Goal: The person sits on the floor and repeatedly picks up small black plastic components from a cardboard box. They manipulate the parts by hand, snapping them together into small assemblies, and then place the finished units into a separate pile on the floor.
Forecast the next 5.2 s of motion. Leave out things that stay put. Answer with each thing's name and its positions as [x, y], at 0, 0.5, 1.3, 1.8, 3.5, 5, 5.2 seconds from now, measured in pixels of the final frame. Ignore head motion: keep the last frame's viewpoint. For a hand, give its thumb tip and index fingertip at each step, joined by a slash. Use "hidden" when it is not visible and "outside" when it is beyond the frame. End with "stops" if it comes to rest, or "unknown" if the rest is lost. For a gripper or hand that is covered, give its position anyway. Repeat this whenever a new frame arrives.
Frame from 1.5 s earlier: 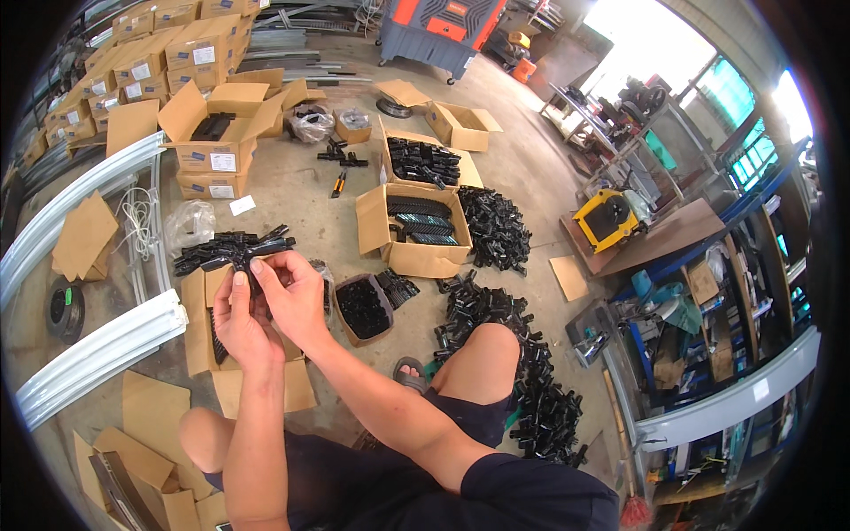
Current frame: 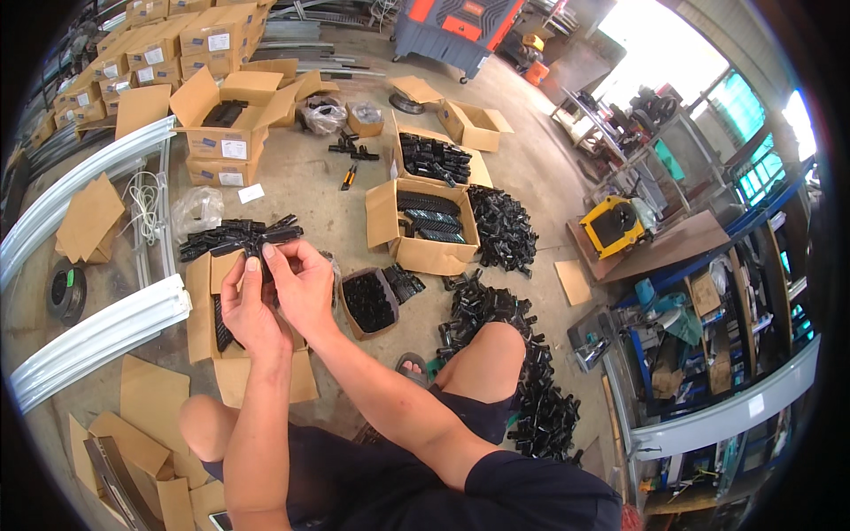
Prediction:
black multi-way pipe connector assembly: [254, 244] [264, 244] [280, 247] [332, 271] [300, 277] [320, 281] [324, 281]
left hand: [251, 263]/[247, 257] [258, 264]/[252, 256] [273, 267]/[269, 256] [313, 288]/[315, 275] [319, 283]/[306, 267] [305, 266]/[316, 260] [311, 267]/[317, 257]
right hand: [270, 250]/[271, 257] [315, 244]/[310, 239] [301, 261]/[299, 248] [386, 275]/[352, 257] [432, 241]/[427, 238] [514, 258]/[503, 253] [526, 217]/[519, 204]

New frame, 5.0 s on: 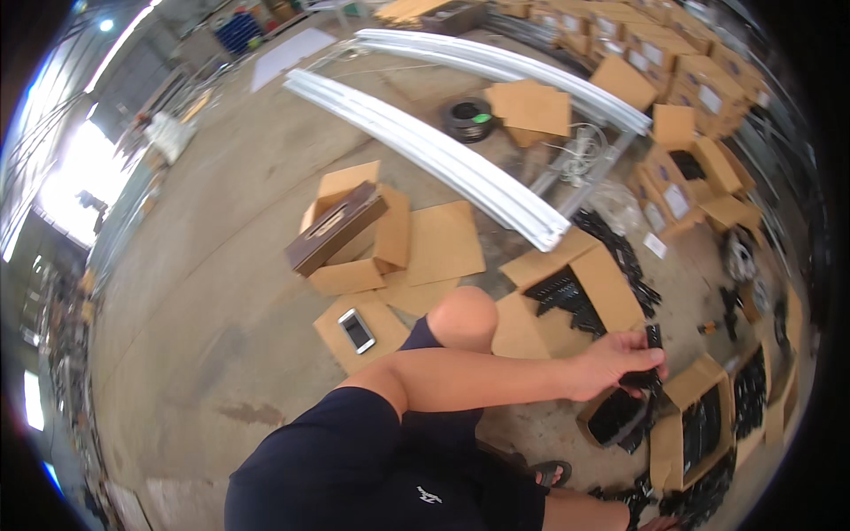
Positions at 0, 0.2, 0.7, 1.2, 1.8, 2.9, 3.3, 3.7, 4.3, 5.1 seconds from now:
black multi-way pipe connector assembly: [648, 372] [647, 374] [646, 387] [642, 382] [573, 482] [628, 421] [624, 415] [625, 403] [611, 409] [630, 386]
black connector half-shell: hidden hidden [649, 420] [645, 390] hidden hidden hidden hidden hidden hidden
left hand: [659, 352]/[663, 358] [657, 357]/[663, 357] [647, 380]/[660, 374] [645, 382]/[658, 371] [547, 483]/[567, 499] [621, 427]/[634, 412] [625, 415]/[635, 408] [631, 390]/[633, 397] [633, 394]/[634, 402] [612, 392]/[630, 372]
right hand: [677, 529]/[682, 517] [719, 518]/[730, 505] [639, 426]/[668, 403] [615, 418]/[662, 387] [583, 507]/[595, 462] [636, 425]/[654, 408] [643, 413]/[652, 400] [612, 415]/[617, 422] [595, 415]/[598, 419] [648, 401]/[657, 395]

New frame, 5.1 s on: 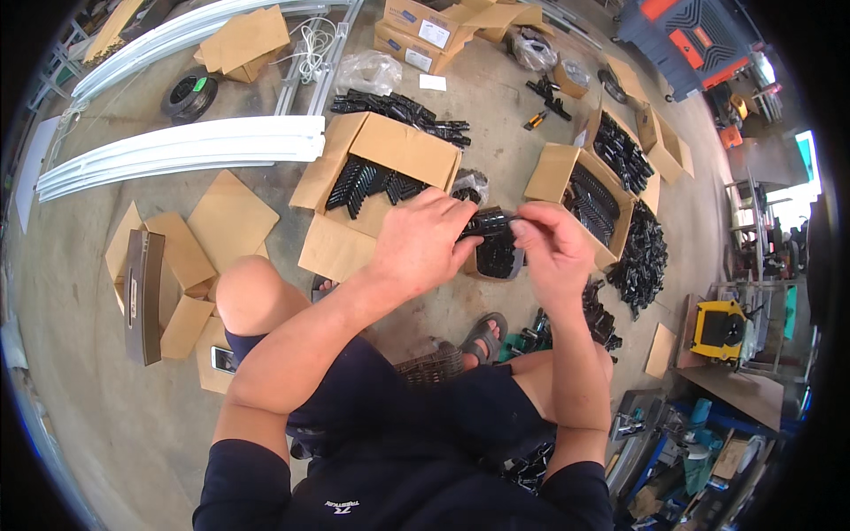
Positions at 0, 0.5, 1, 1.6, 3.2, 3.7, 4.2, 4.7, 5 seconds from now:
black multi-way pipe connector assembly: [483, 224] [481, 225] [472, 224] [479, 232] [483, 239] [470, 214] [440, 166] [424, 154] [429, 160]
left hand: [469, 242]/[473, 211] [461, 246]/[470, 217] [459, 244]/[468, 218] [484, 249]/[481, 223] [480, 236]/[477, 218] [462, 195]/[461, 185] [422, 149]/[423, 143] [403, 137]/[406, 136] [409, 138]/[416, 137]
right hand: [516, 226]/[521, 215] [484, 244]/[483, 228] [481, 244]/[474, 223] [499, 242]/[498, 208] [508, 223]/[500, 210] [497, 198]/[493, 201] [447, 232]/[445, 232] [446, 239]/[446, 236] [464, 199]/[466, 198]

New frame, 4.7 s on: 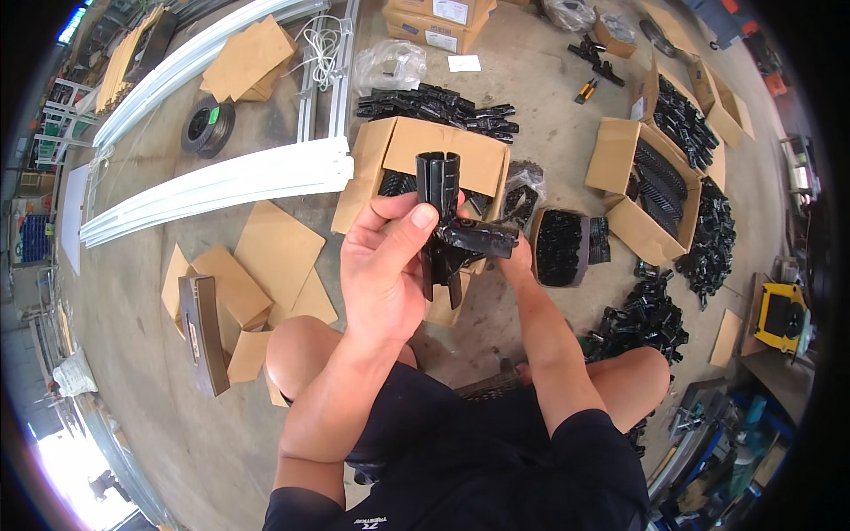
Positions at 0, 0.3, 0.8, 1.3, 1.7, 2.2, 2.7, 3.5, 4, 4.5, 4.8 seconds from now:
black multi-way pipe connector assembly: [452, 226] [459, 233] [517, 264] [529, 257] [530, 250] [528, 252] [531, 260] [532, 261] stops
left hand: [420, 210]/[425, 202] [428, 211]/[439, 200] [500, 242]/[505, 231] [522, 249]/[513, 235] [522, 247]/[512, 232] [522, 255]/[512, 239] [518, 260]/[507, 245] [520, 267]/[509, 251] [522, 272]/[511, 254] stops
right hand: [507, 241]/[507, 237] [520, 207]/[522, 204] [595, 250]/[590, 233] [548, 252]/[545, 241] [545, 243]/[539, 235] [543, 254]/[539, 250] [551, 264]/[549, 258] [548, 274]/[552, 261] [552, 279]/[557, 267] stops

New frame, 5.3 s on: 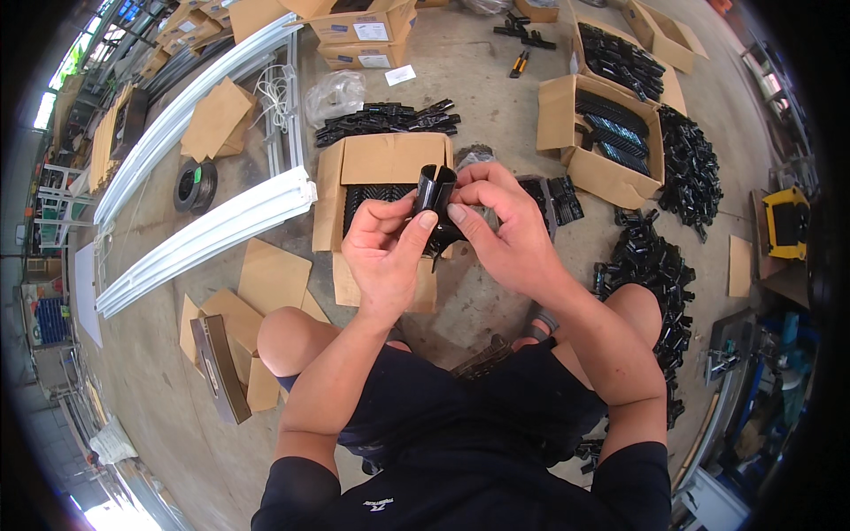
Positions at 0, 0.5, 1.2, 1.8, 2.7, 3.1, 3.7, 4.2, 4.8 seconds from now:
black multi-way pipe connector assembly: [437, 210] [436, 209] [436, 211] [435, 210] [420, 214] [454, 190] [484, 189] [472, 195] [451, 215]
black connector half-shell: hidden hidden hidden hidden hidden [430, 199] [450, 191] [452, 204] hidden
left hand: [425, 217]/[412, 204] [427, 220]/[411, 207] [425, 220]/[412, 208] [423, 221]/[409, 208] [395, 192]/[401, 189] [422, 206]/[410, 167] [456, 213]/[411, 141] [453, 240]/[453, 172] [456, 243]/[447, 203]
right hand: [457, 216]/[460, 205] [458, 216]/[460, 206] [458, 220]/[459, 208] [461, 217]/[461, 205] [453, 226]/[442, 197] [492, 175]/[481, 163] [525, 165]/[500, 156] [512, 175]/[499, 160] [472, 223]/[467, 187]

